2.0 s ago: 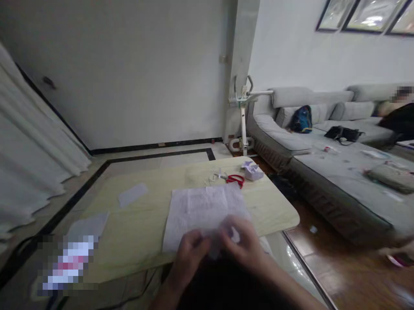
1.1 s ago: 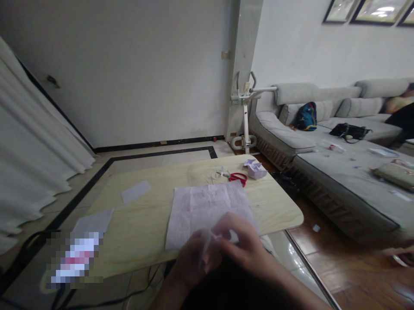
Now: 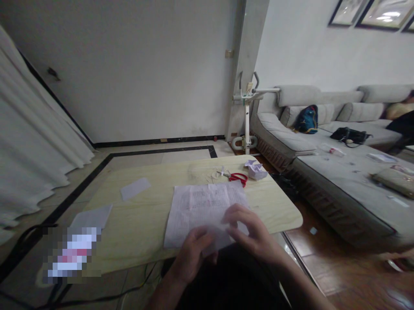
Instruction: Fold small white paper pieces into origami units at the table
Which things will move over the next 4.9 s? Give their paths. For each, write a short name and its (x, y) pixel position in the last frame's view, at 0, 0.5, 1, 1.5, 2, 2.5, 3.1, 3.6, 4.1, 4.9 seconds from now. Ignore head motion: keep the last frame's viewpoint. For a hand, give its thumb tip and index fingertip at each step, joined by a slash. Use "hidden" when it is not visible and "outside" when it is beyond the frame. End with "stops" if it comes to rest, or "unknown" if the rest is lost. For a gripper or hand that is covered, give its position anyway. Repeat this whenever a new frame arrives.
small folded white paper: (217, 238) (214, 232) (217, 237) (217, 239) (217, 239) (215, 233) (214, 231) (213, 228) (215, 228) (215, 231)
left hand: (215, 232)/(216, 241) (213, 227)/(206, 241) (215, 229)/(211, 243) (216, 233)/(213, 243) (215, 234)/(211, 246) (212, 235)/(211, 233) (206, 227)/(202, 225) (210, 228)/(210, 226) (206, 225)/(208, 231) (210, 226)/(212, 237)
right hand: (228, 228)/(224, 229) (223, 223)/(227, 231) (225, 235)/(228, 244) (225, 237)/(229, 246) (224, 238)/(230, 245) (222, 227)/(224, 233) (217, 245)/(211, 225) (219, 232)/(212, 229) (218, 227)/(216, 218) (216, 223)/(223, 234)

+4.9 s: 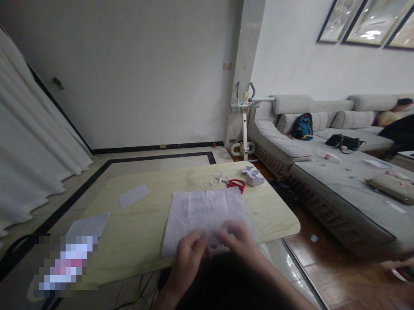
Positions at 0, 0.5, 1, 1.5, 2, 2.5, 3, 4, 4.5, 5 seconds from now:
left hand: (208, 233)/(210, 245) (209, 231)/(209, 241) (211, 232)/(210, 237) (208, 232)/(207, 237) (205, 229)/(203, 241) (199, 228)/(198, 249) (206, 235)/(202, 238) (202, 231)/(200, 249) (206, 232)/(203, 218) (207, 234)/(207, 227)
right hand: (214, 230)/(221, 242) (216, 227)/(222, 238) (214, 231)/(221, 236) (213, 232)/(217, 229) (213, 229)/(220, 243) (215, 226)/(222, 244) (212, 237)/(215, 232) (215, 229)/(222, 250) (218, 224)/(226, 244) (217, 235)/(218, 222)

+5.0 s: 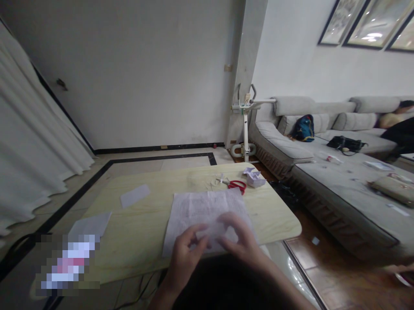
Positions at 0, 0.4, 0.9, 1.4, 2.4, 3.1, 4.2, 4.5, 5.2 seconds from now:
left hand: (207, 235)/(207, 227) (208, 235)/(210, 231) (208, 234)/(208, 233) (209, 231)/(208, 232) (211, 230)/(212, 234) (211, 234)/(211, 244) (205, 231)/(204, 250) (204, 228)/(206, 242) (205, 228)/(206, 235)
right hand: (218, 235)/(218, 222) (217, 239)/(212, 229) (217, 234)/(216, 236) (217, 226)/(219, 235) (216, 229)/(216, 235) (215, 232)/(213, 236) (214, 231)/(216, 240) (217, 227)/(221, 238) (213, 232)/(219, 238)

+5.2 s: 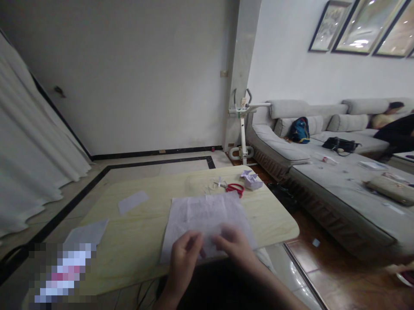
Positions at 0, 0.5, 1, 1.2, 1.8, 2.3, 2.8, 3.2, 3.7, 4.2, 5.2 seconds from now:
left hand: (203, 233)/(204, 240) (212, 244)/(210, 250) (209, 238)/(210, 240) (206, 236)/(212, 243) (207, 237)/(214, 254) (207, 236)/(219, 255) (209, 233)/(212, 233) (204, 232)/(209, 233) (203, 232)/(204, 233) (205, 234)/(213, 232) (206, 239)/(204, 238)
right hand: (211, 236)/(217, 243) (216, 232)/(223, 243) (211, 240)/(209, 226) (212, 239)/(208, 225) (210, 242)/(207, 231) (210, 248)/(206, 237) (210, 244)/(205, 232) (210, 243)/(207, 231) (212, 244)/(207, 232) (213, 242)/(209, 235) (212, 237)/(210, 234)

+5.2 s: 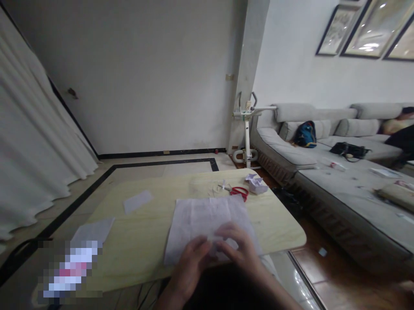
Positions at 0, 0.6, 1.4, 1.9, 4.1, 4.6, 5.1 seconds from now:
small folded white paper: (215, 244) (213, 243) (216, 240) (216, 237) (223, 235) (223, 234) (239, 220)
flat white paper rectangle: (138, 201) (138, 201) (138, 201) (138, 201) (133, 194) stops
left hand: (209, 242)/(207, 241) (209, 239)/(210, 240) (107, 213)/(107, 218) (80, 236)/(73, 237) (138, 190)/(138, 187) (137, 186)/(135, 184) (153, 189)/(154, 185)
right hand: (216, 241)/(214, 237) (216, 242)/(214, 240) (220, 238)/(217, 234) (220, 237)/(216, 233) (226, 233)/(223, 230) (226, 231)/(224, 229) (243, 215)/(234, 219)

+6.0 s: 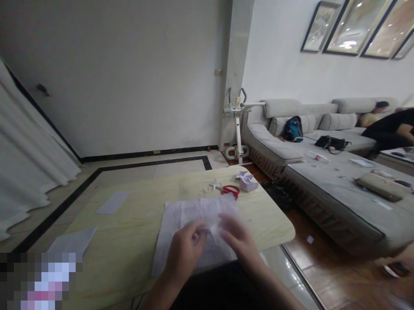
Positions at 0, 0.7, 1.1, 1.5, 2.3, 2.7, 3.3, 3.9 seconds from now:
small folded white paper: (212, 227) (211, 234) (212, 235) (211, 232) (213, 238) (215, 239) (217, 241) (216, 243)
left hand: (203, 231)/(209, 226) (204, 238)/(206, 233) (205, 238)/(208, 231) (202, 235)/(206, 230) (209, 240)/(212, 232) (206, 245)/(217, 237) (209, 248)/(217, 244) (209, 247)/(217, 243)
right hand: (220, 233)/(219, 218) (219, 238)/(213, 231) (220, 238)/(214, 231) (219, 237)/(217, 233) (220, 240)/(214, 236) (220, 241)/(217, 239) (220, 244)/(217, 242) (220, 245)/(217, 244)

